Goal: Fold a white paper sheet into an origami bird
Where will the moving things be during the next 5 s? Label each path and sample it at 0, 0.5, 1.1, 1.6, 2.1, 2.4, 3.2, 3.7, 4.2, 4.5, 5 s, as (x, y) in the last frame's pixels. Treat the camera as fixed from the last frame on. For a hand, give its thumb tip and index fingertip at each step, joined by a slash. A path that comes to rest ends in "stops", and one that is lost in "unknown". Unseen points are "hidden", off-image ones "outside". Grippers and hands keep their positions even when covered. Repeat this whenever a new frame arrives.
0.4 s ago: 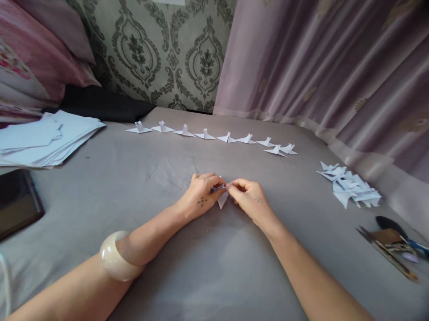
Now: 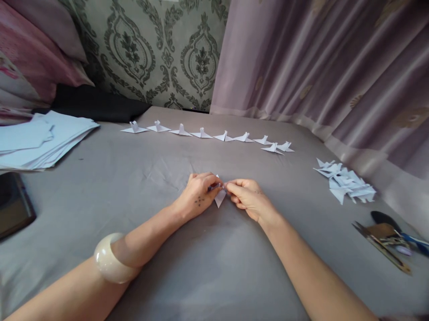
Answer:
white paper origami bird: (220, 193) (220, 192) (222, 194) (223, 194) (219, 189) (217, 183) (220, 185) (219, 187) (220, 188) stops
left hand: (220, 187)/(221, 189) (222, 187)/(222, 189) (223, 187)/(225, 190) (223, 188)/(225, 191) (217, 181)/(219, 184) (219, 183)/(213, 177) (220, 186)/(221, 179) (219, 186)/(222, 186) (224, 188)/(227, 189) (228, 188)/(228, 188) (228, 185)/(226, 186)
right hand: (225, 189)/(227, 191) (225, 185)/(227, 189) (224, 188)/(232, 191) (225, 190)/(234, 191) (232, 186)/(238, 189) (227, 191)/(223, 190) (225, 186)/(221, 187) (228, 189)/(226, 189) (228, 186)/(228, 192) (230, 185)/(233, 190) (229, 184)/(229, 191)

